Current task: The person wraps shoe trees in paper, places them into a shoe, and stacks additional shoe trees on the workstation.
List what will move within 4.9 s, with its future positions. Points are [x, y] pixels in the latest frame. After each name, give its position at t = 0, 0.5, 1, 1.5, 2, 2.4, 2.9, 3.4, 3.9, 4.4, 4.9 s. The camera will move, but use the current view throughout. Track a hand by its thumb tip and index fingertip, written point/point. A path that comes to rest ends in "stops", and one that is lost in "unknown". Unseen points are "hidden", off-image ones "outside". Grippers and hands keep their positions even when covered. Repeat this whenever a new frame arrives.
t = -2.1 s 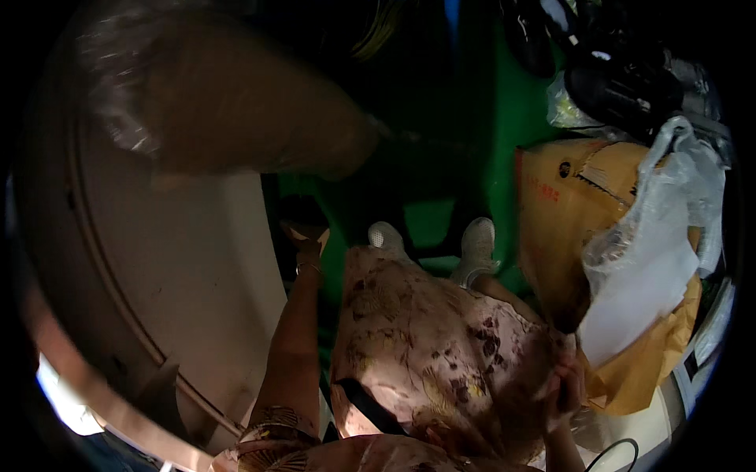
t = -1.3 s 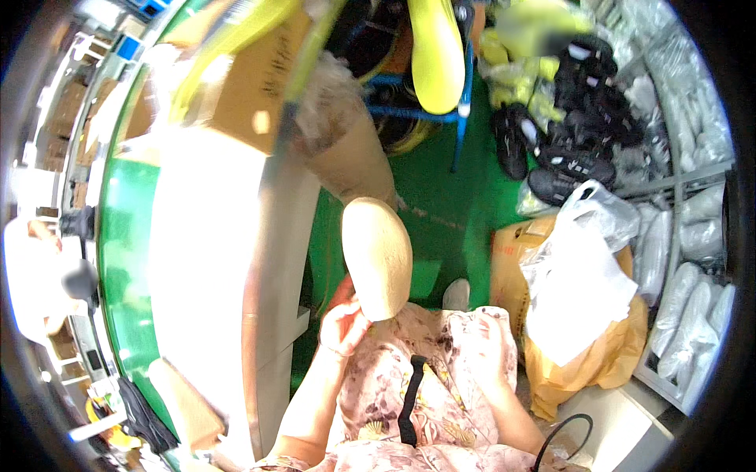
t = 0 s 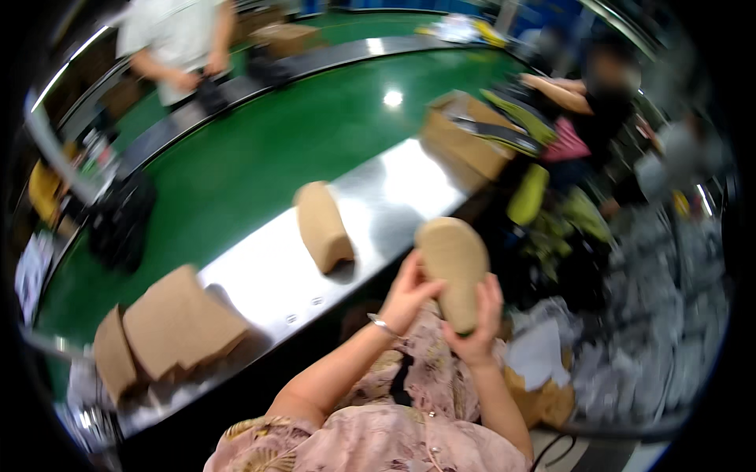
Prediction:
brown cardboard shoe tree: [452, 269] [302, 269] [238, 303] [243, 300] [262, 278] [288, 270] [318, 249] [281, 259] [265, 264] [285, 283] hidden
thick stack of cardboard shoe trees: [189, 319] [189, 319] [189, 319] [187, 316] [214, 296] [241, 293] [231, 297] [243, 309] [222, 315] [229, 297] [219, 280]
short stack of cardboard shoe trees: [150, 340] [150, 340] [152, 326] [162, 336] [168, 337] [165, 327] stops
left hand: [447, 284]/[436, 248] [177, 334]/[149, 318] [168, 338]/[151, 334] [172, 346]/[143, 338] [172, 351]/[140, 336] [219, 319]/[214, 308] [206, 312]/[223, 302] [215, 307]/[233, 291] [196, 314]/[219, 292] [217, 297]/[225, 293] [212, 307]/[177, 294]
right hand: [450, 321]/[488, 284] [329, 282]/[314, 272] [263, 322]/[260, 307] [254, 330]/[252, 290] [280, 331]/[249, 274] [311, 329]/[271, 287] [325, 320]/[320, 262] [303, 300]/[281, 284] [289, 308]/[267, 288] [312, 329]/[304, 292] [283, 327]/[274, 289]

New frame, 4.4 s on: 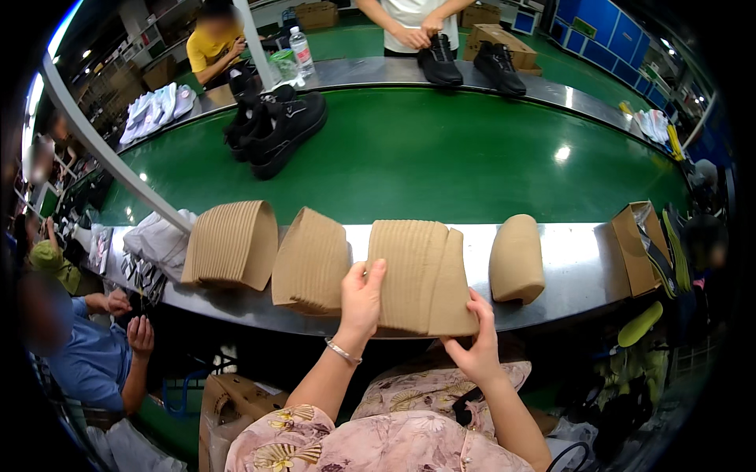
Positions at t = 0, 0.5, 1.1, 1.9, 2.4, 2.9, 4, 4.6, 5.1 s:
thick stack of cardboard shoe trees: [408, 276] [416, 257] hidden hidden hidden hidden hidden hidden hidden
left hand: [379, 263]/[384, 262] [375, 272]/[343, 240] [553, 371]/[559, 368] outside outside outside outside outside outside
right hand: [448, 338]/[468, 305] [416, 319]/[431, 283] outside/[566, 471] outside outside outside unknown

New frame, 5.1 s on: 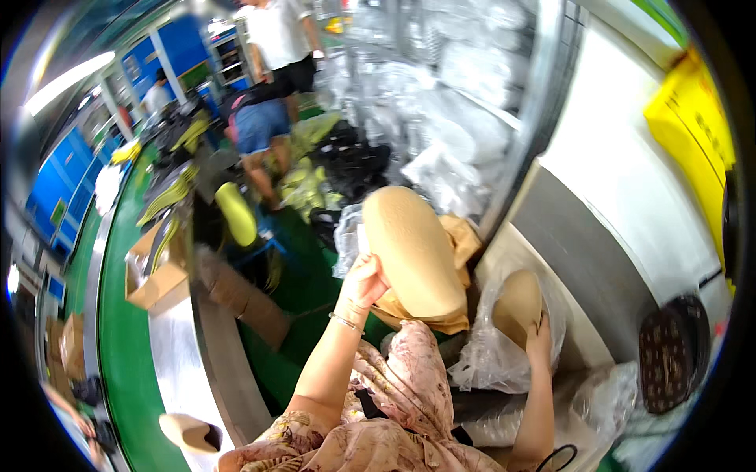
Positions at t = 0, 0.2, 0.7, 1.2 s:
stack of cardboard shoe trees: [413, 254] [406, 250] [231, 260] [150, 323]
stack of cardboard shoe trees: [519, 307] [533, 308] [454, 230] [179, 280]
left hand: [379, 260]/[395, 242] [371, 259]/[387, 237] [215, 278]/[219, 266] [157, 319]/[157, 323]
right hand: [533, 323]/[545, 309] [543, 325]/[549, 307] [492, 251]/[494, 222] [186, 282]/[171, 271]

